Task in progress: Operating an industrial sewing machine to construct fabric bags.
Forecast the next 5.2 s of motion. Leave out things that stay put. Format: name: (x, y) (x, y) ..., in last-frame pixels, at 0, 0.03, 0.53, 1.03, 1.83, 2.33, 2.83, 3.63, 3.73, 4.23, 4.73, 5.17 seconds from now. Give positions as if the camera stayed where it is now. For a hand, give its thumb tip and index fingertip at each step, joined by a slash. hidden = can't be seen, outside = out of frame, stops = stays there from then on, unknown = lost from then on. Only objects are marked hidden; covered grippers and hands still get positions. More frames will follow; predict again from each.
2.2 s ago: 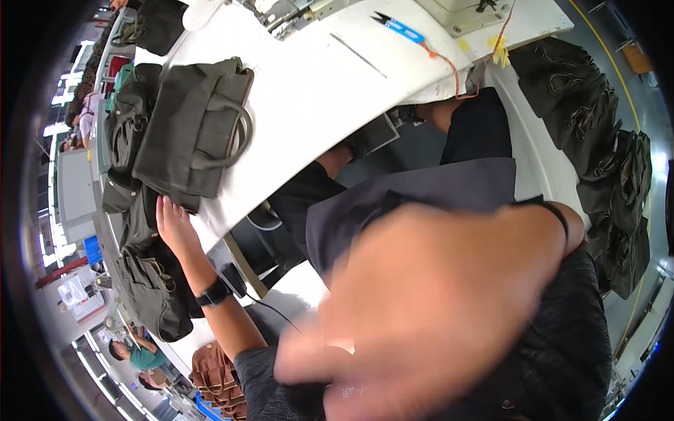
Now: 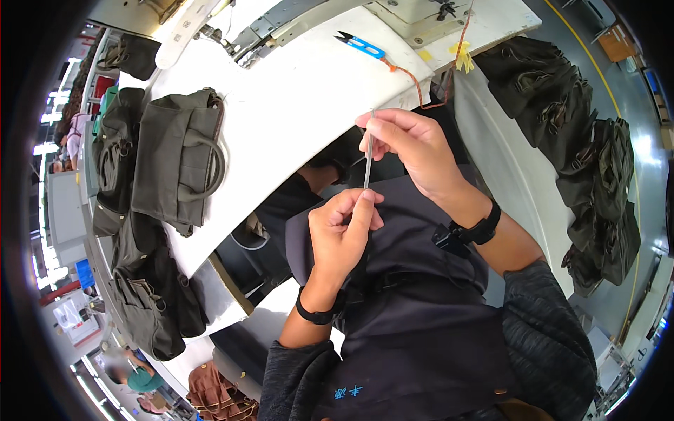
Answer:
thin metal tool: (369, 163) (371, 162) (374, 152) (368, 155) (407, 143) (506, 101) hidden hidden hidden hidden (536, 36) (530, 34)
left hand: (370, 192)/(378, 195) (370, 193)/(379, 196) (370, 175)/(382, 174) (372, 169)/(382, 158) (376, 167)/(382, 157) (419, 165)/(418, 155) (268, 142)/(273, 138) (266, 148)/(268, 145) (266, 149)/(267, 145) (266, 146)/(265, 143) (276, 142)/(275, 139) (276, 143)/(274, 140)
right hand: (377, 127)/(360, 126) (377, 125)/(361, 124) (398, 94)/(382, 100) (372, 135)/(363, 132) (374, 128)/(364, 131) (474, 93)/(459, 89) (533, 39)/(527, 33) (512, 28)/(501, 22) (510, 29)/(500, 24) (527, 33)/(522, 38) (536, 44)/(537, 52) (523, 32)/(524, 36)

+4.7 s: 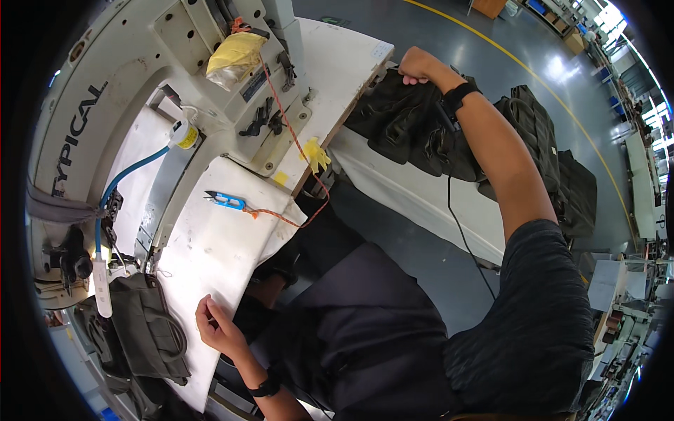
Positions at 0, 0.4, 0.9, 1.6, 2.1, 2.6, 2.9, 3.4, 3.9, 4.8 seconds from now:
olive green canvas bag with handles: (147, 327) (147, 327) (147, 327) (147, 327) (147, 327) (147, 327) (147, 327) (147, 327) (132, 344) (158, 387)
left hand: (208, 302)/(207, 297) (209, 301)/(207, 297) (209, 301)/(205, 296) (210, 302)/(206, 297) (211, 300)/(208, 296) (219, 289)/(217, 287) (223, 294)/(223, 296) (180, 333)/(160, 325) (152, 334)/(142, 328) (108, 369)/(112, 365)
right hand: (401, 70)/(405, 79) (384, 65)/(388, 69) (387, 75)/(394, 81) (381, 83)/(383, 85) (390, 66)/(392, 72) (405, 48)/(400, 51) (405, 41)/(400, 44) (421, 76)/(421, 83) (233, 286)/(241, 275) (164, 363)/(134, 358)

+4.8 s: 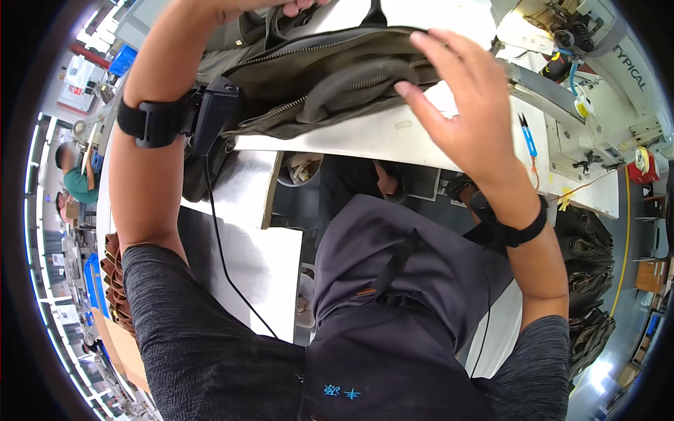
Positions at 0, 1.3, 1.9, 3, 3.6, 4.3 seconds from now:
olive green canvas bag with handles: (321, 79) (367, 110) (369, 121) (396, 68) (398, 85) (385, 24)
left hand: outside/(353, 2) (411, 38)/(412, 39) (407, 47)/(395, 44) (381, 104)/(396, 88) (384, 159)/(410, 173) (388, 18)/(405, 17)
right hand: (409, 94)/(420, 48) (458, 112)/(466, 91) (427, 133)/(444, 118) (411, 153)/(396, 149) (459, 133)/(447, 129) (519, 107)/(511, 101)

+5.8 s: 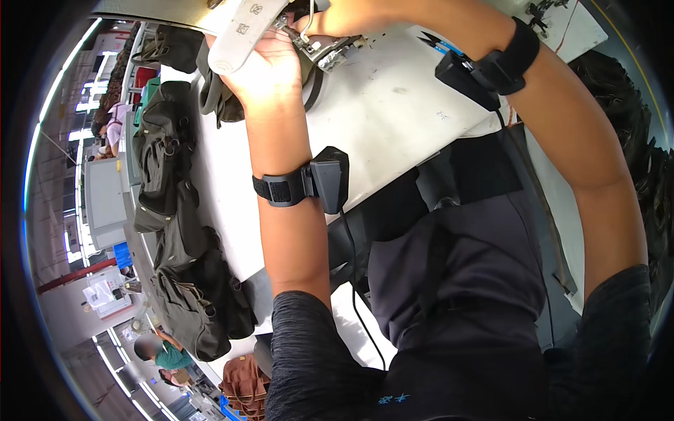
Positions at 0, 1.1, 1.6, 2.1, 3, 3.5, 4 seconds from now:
olive green canvas bag with handles: (226, 89) (234, 69) (233, 85) (237, 59) (240, 75) (235, 88) (231, 95)
left hand: (195, 32)/(223, 0) (241, 21)/(249, 3) (214, 59)/(247, 32) (230, 24)/outside (253, 53)/(278, 27) (224, 74)/(262, 38) (238, 88)/(265, 43)
right hand: (296, 23)/(299, 14) (309, 29)/outside (314, 11)/outside (342, 19)/(330, 12) (343, 19)/(325, 0) (317, 18)/(325, 7) (322, 23)/(312, 14)

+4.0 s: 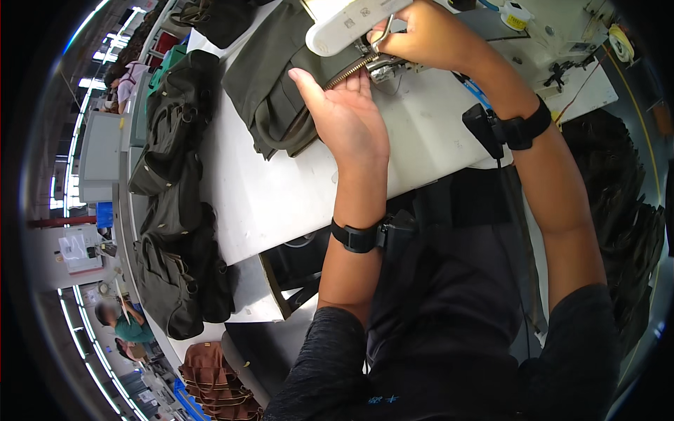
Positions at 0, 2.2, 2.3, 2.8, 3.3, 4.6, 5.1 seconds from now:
olive green canvas bag with handles: (279, 79) (297, 62) (291, 64) (290, 62) (285, 67) (288, 61) (290, 63)
left hand: (291, 74)/(320, 41) (341, 51)/(355, 49) (349, 55)/(364, 53) (356, 51)/(372, 58) (361, 51)/(374, 46) (353, 54)/(382, 37) (363, 54)/(384, 38)
right hand: (378, 40)/(371, 30) (388, 46)/(396, 24) (395, 47)/(405, 26) (403, 46)/(408, 37) (390, 54)/(388, 44) (399, 44)/(399, 37) (406, 42)/(404, 36)

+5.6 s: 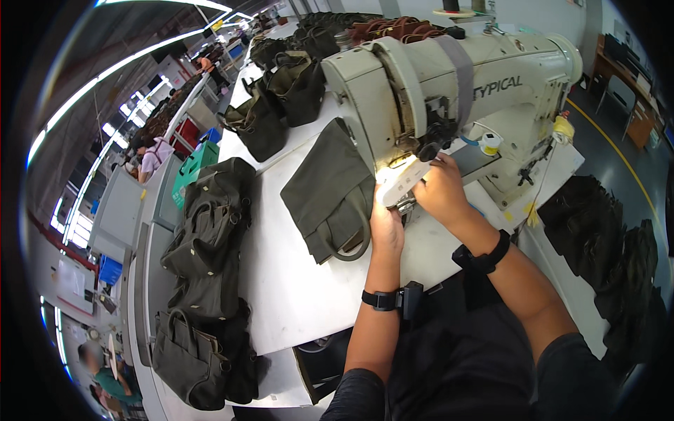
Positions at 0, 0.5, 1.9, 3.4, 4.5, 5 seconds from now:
olive green canvas bag with handles: (330, 193) (327, 193) (329, 191) (326, 197) (349, 213) (352, 217)
left hand: (378, 183)/(389, 170) (374, 187)/(384, 173) (374, 189)/(389, 172) (373, 196)/(382, 193) (386, 210)/(393, 204) (400, 220)/(401, 218)
right hand: (413, 177)/(417, 180) (409, 176)/(412, 178) (396, 178)/(396, 167) (398, 171)/(401, 166) (402, 172)/(417, 176) (400, 169)/(412, 171)

